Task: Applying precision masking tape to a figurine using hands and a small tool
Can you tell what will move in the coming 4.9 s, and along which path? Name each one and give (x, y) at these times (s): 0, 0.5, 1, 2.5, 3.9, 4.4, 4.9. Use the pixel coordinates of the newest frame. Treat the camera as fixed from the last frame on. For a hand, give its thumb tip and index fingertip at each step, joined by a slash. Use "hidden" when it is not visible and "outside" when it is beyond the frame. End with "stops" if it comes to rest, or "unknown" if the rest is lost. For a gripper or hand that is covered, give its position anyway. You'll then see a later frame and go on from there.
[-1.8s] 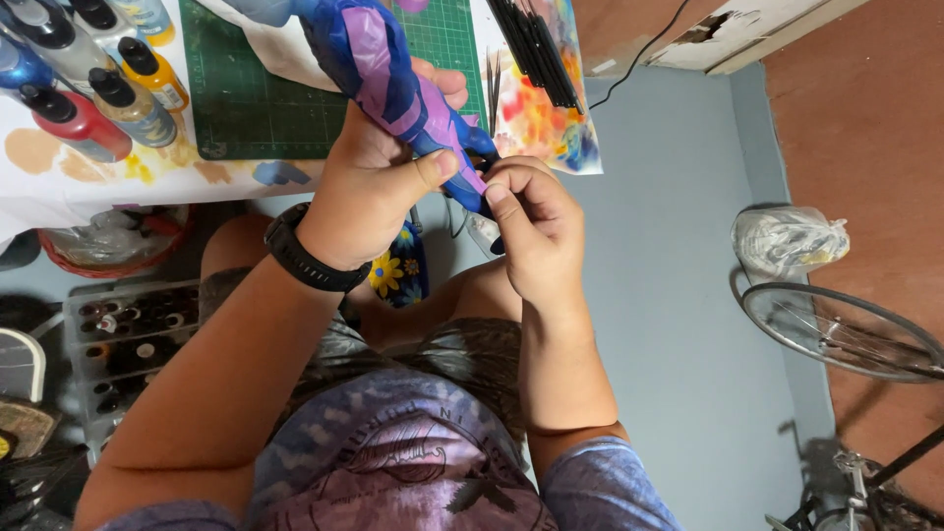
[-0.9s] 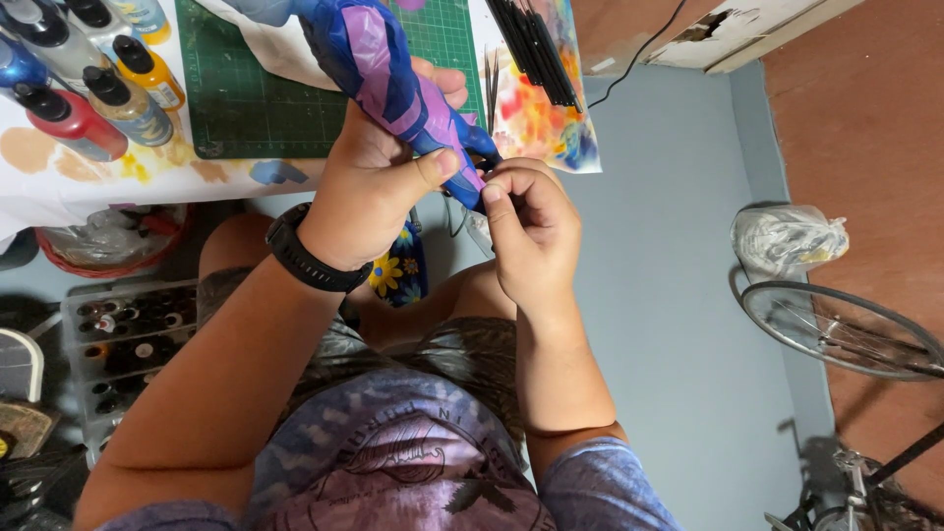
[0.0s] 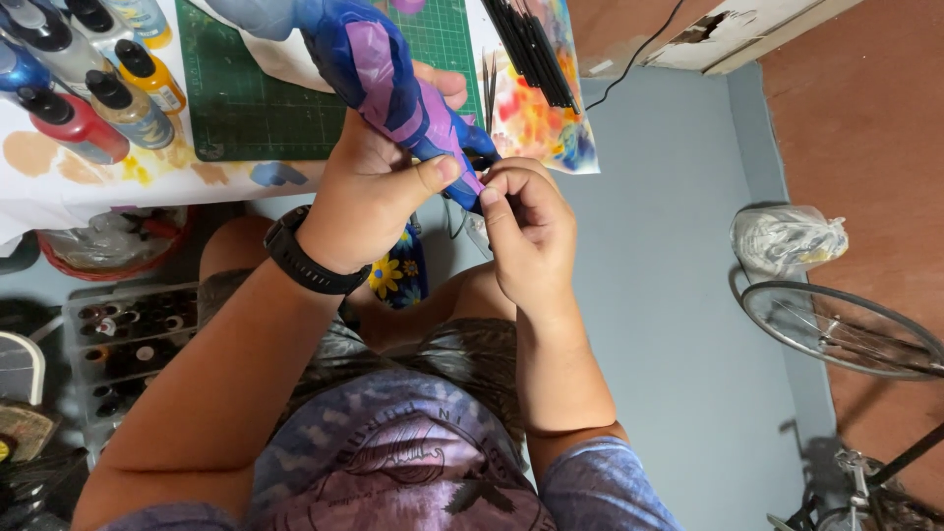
blue figurine with purple masking tape: (415, 122) (416, 123) (422, 130) (425, 132) (385, 153) (418, 159) (325, 154)
left hand: (458, 156)/(451, 94) (459, 160)/(449, 93) (467, 167)/(462, 100) (458, 183)/(466, 122) (376, 227)/(393, 174) (374, 236)/(443, 209) (308, 230)/(327, 166)
right hand: (488, 188)/(486, 203) (490, 191)/(489, 203) (482, 202)/(505, 185) (471, 199)/(486, 189) (441, 275)/(418, 258) (531, 315)/(493, 311) (536, 210)/(538, 206)

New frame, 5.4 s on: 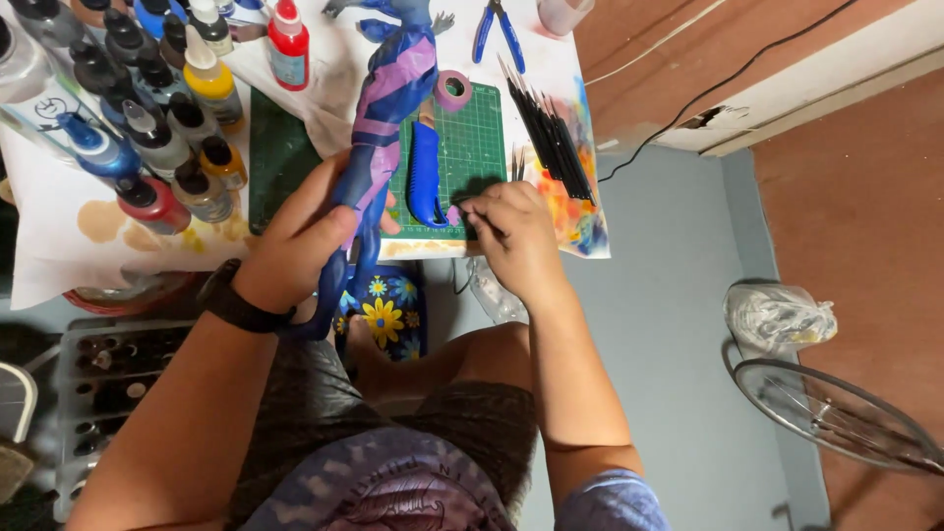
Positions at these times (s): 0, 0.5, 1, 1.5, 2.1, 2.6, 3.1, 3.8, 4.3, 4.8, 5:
blue figurine with purple masking tape: (375, 140) (365, 133) (366, 135) (388, 149) (483, 222) (497, 232) (494, 239) (496, 244) (497, 244) (491, 227) (489, 227)
small piece of purple masking tape: (494, 208) (494, 208) (492, 209) (490, 211) (469, 312) (474, 307) (469, 311) (470, 312) (476, 307) (499, 265) (510, 264)
left hand: (352, 212)/(372, 157) (340, 208)/(359, 149) (346, 203)/(366, 147) (373, 209)/(389, 151) (433, 298)/(469, 224) (443, 297)/(485, 257) (449, 300)/(480, 241) (455, 289)/(473, 219) (454, 299)/(479, 233) (445, 296)/(493, 254) (443, 295)/(491, 260)
right hand: (467, 213)/(464, 209) (498, 200)/(494, 198) (481, 207)/(479, 209) (502, 229)/(498, 250) (484, 313)/(479, 313) (495, 303)/(484, 305) (487, 309)/(480, 309) (484, 307)/(480, 310) (490, 303)/(487, 306) (532, 328)/(508, 276) (555, 326)/(520, 270)

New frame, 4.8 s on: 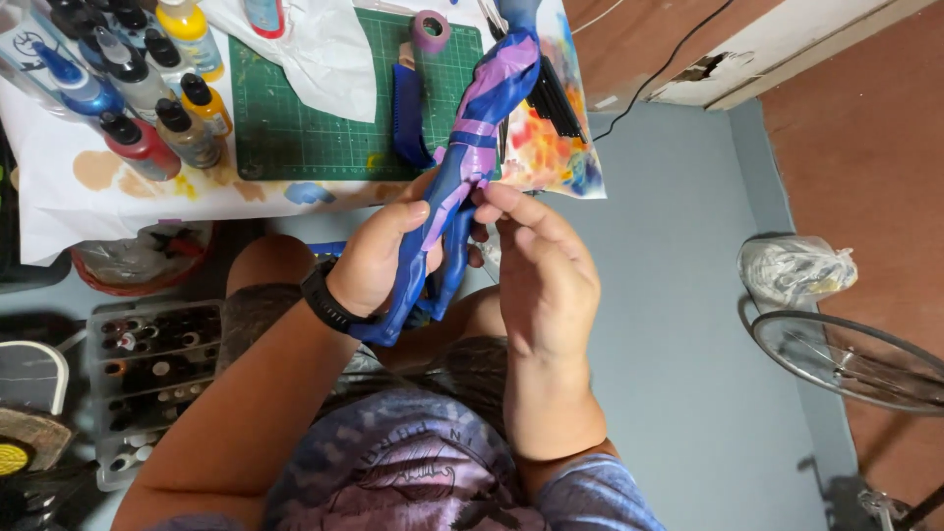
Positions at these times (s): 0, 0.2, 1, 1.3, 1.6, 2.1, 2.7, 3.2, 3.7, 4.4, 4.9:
blue figurine with purple masking tape: (470, 143) (469, 145) (456, 211) (449, 200) (447, 206) (447, 203) (446, 222) (417, 284) (354, 189) (352, 74) (358, 85)
left hand: (430, 215)/(475, 173) (429, 216)/(475, 180) (444, 296)/(483, 214) (440, 294)/(480, 204) (437, 292)/(477, 202) (435, 289)/(475, 197) (422, 301)/(458, 204) (392, 347)/(427, 272) (355, 279)/(378, 184) (352, 146)/(371, 76) (352, 157)/(376, 99)
right hand: (518, 239)/(491, 193) (540, 233)/(502, 183) (542, 242)/(502, 190) (557, 236)/(499, 192) (550, 234)/(496, 188) (546, 232)/(493, 188) (485, 202)/(490, 195) (450, 274)/(454, 281) (482, 135)/(491, 133) (488, 131)/(487, 130) (442, 146)/(423, 157)

